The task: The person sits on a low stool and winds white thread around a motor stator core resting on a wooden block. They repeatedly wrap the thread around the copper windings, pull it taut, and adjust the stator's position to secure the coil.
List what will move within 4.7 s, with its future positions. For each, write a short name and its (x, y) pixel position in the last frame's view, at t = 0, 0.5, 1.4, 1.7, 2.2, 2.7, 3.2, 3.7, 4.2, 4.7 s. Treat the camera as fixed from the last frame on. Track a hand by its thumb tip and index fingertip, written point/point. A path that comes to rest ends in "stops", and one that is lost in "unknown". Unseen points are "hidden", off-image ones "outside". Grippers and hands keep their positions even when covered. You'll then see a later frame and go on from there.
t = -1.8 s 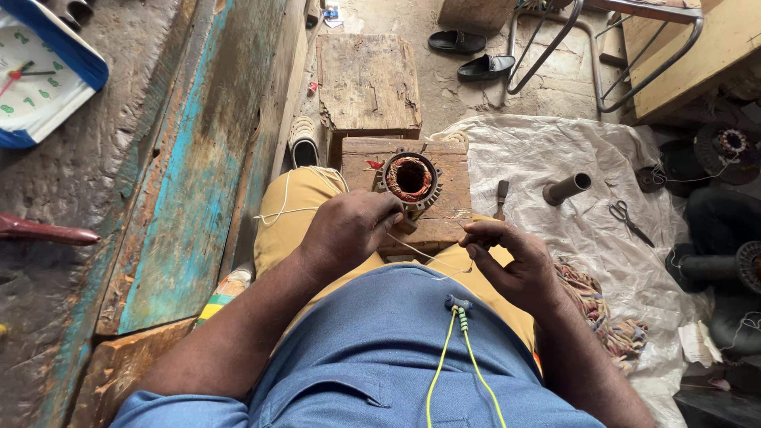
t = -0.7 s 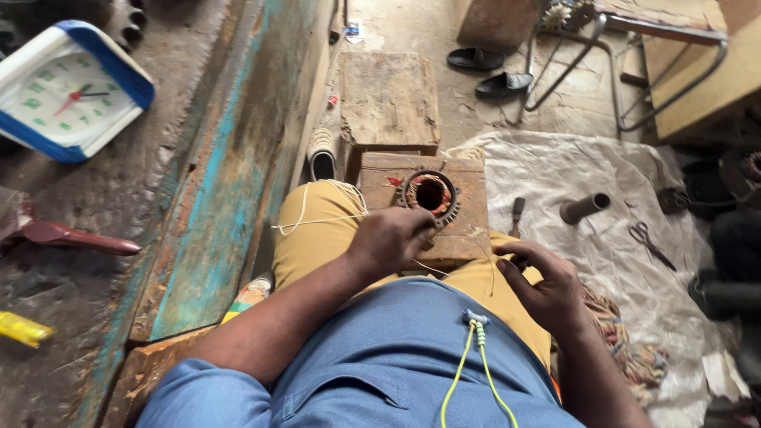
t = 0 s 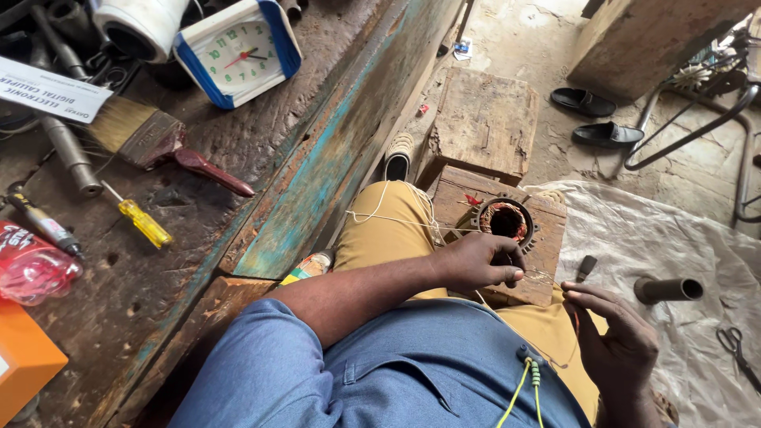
motor stator with copper windings: (505, 222) (505, 222) (514, 230) (513, 232) (520, 229) (520, 219) (518, 212) (515, 213) (510, 212) (512, 225)
white thread: (485, 302) (523, 301) (526, 285) (522, 286) (528, 283) (518, 280) (514, 276) (522, 281) (518, 280) (505, 271)
left hand: (519, 276)/(519, 271) (523, 281)/(519, 280) (480, 263)/(533, 203) (485, 261)/(540, 213) (506, 266)/(529, 201) (488, 246)/(546, 196) (507, 245)/(528, 183) (515, 208)/(512, 167) (504, 201)/(508, 177) (499, 225)/(507, 193)
right hand: (569, 304)/(573, 292) (582, 300)/(589, 295) (590, 296)/(597, 292) (586, 295)/(593, 290) (597, 301)/(603, 296) (589, 306)/(596, 300) (599, 317)/(606, 312) (594, 333)/(598, 328) (589, 329)/(594, 325) (558, 291)/(564, 288)

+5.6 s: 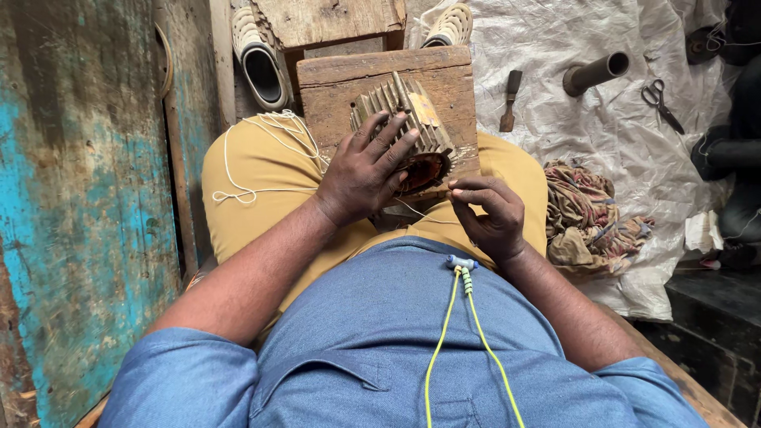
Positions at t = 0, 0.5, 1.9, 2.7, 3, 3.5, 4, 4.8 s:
motor stator with copper windings: (404, 133) (405, 133) (403, 132) (401, 131) (400, 130) (394, 130) (390, 128) (399, 103)
white thread: (297, 190) (301, 190) (294, 190) (292, 191) (288, 191) (283, 191) (277, 189) (359, 187)
left hand: (404, 176)/(415, 131) (403, 177)/(416, 132) (404, 175)/(414, 130) (403, 172)/(413, 127) (403, 169)/(413, 125) (399, 169)/(411, 123) (399, 160)/(408, 114) (395, 100)/(390, 51)
right hand: (451, 195)/(459, 194) (449, 188)/(456, 190) (436, 192)/(441, 192) (429, 186)/(430, 181) (421, 183)/(422, 178) (417, 178)/(415, 173) (410, 168)/(413, 167) (397, 115)/(406, 114)

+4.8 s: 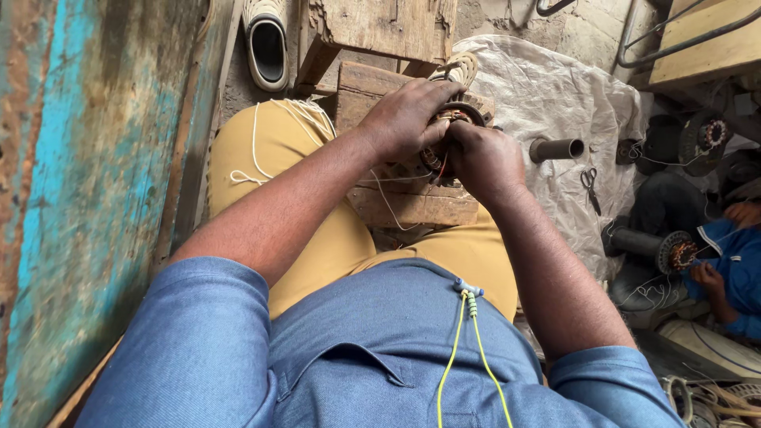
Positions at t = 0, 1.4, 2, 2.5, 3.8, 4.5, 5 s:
motor stator with copper windings: (452, 133) (446, 145) (456, 163) (460, 164) (468, 172) stops
white thread: (386, 202) (404, 208) (397, 215) (406, 220) (411, 212) (447, 180) (462, 177)
left hand: (449, 129)/(459, 82) (445, 132)/(447, 126) (447, 137)/(449, 127) (449, 144)/(451, 133) (449, 146)/(452, 134) (504, 158)/(498, 149) (592, 264)/(578, 236)
right hand: (447, 143)/(454, 145) (453, 133)/(456, 117) (449, 175)/(453, 169) (448, 175)/(457, 175) (446, 196)/(443, 181) stops

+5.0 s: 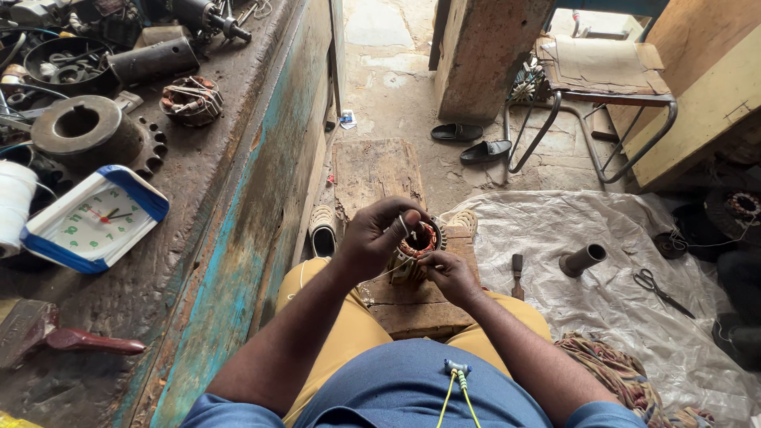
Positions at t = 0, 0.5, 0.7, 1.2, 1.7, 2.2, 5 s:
white thread: (402, 238) (400, 243) (403, 245) (415, 253) (417, 260) (421, 267) (456, 289)
left hand: (412, 219)/(422, 220) (413, 212)/(418, 212) (420, 214)/(423, 218) (423, 221)/(429, 232) (407, 227)/(423, 222) (405, 229)/(414, 214) (396, 237)/(396, 226)
right hand: (425, 269)/(421, 266) (433, 272)/(428, 267) (439, 277)/(433, 271) (461, 302)/(457, 300) (480, 315)/(473, 313) (502, 320)/(497, 317) (754, 404)/outside

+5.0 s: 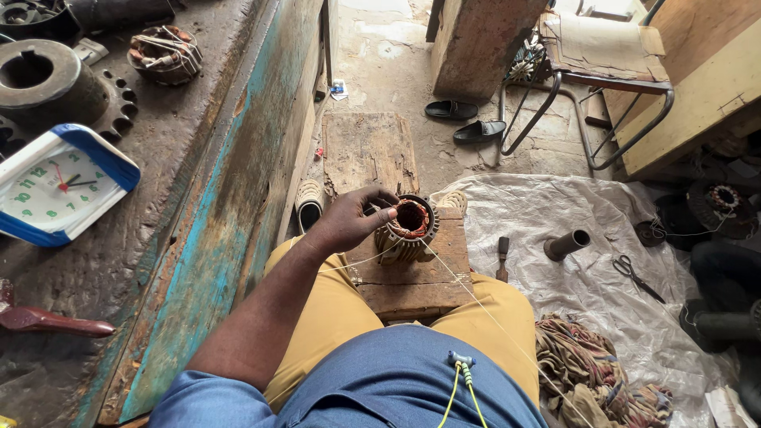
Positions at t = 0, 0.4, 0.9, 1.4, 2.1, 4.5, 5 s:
white thread: (449, 270) (449, 266) (412, 239) (417, 238) (419, 237) (335, 175) (323, 208)
left hand: (395, 215)/(395, 203) (394, 220)/(394, 208) (398, 226)/(398, 212) (399, 226)/(400, 214) (387, 221)/(387, 203) (83, 98)/(139, 97) (144, 174)/(181, 150)
right hand: (719, 388)/(727, 379) (621, 328)/(629, 313) (426, 277)/(423, 268) (434, 275)/(436, 264) (447, 259)/(439, 257) (687, 408)/(694, 395) (555, 296)/(564, 277)

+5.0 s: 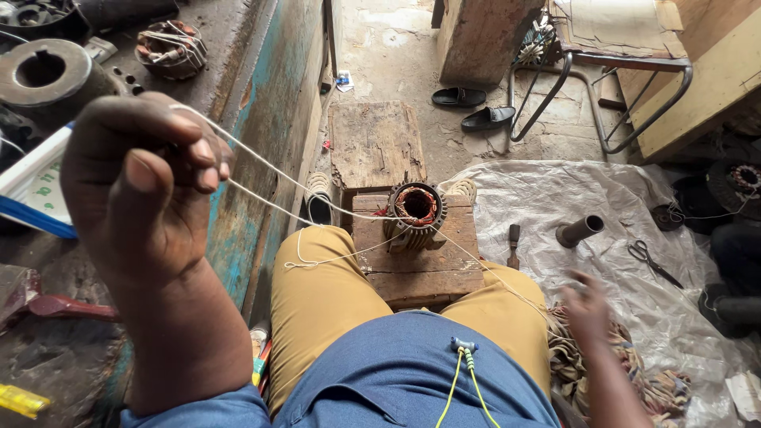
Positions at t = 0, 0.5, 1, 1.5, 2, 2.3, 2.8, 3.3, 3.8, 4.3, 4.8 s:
white thread: (321, 200) (316, 186) (468, 244) (460, 258) (417, 228) (336, 206) (473, 241) (458, 249) (405, 218) (431, 229) (489, 247)
left hand: (143, 169)/(180, 145) (125, 211)/(168, 169) (392, 191)/(399, 188) (429, 226)/(426, 222) (392, 220)/(390, 210) (195, 251)/(232, 218) (362, 208)/(372, 201) (422, 230)/(422, 231) (390, 228)/(394, 223) (355, 250)/(375, 223) (420, 232)/(427, 226)
right hand: (563, 287)/(573, 269) (453, 251)/(450, 252) (596, 313)/(587, 308) (673, 377)/(685, 376) (452, 258)/(459, 244) (443, 248)/(436, 246) (603, 294)/(588, 291) (702, 382)/(715, 381) (450, 260)/(456, 246) (458, 255)/(450, 254) (611, 307)/(600, 303)

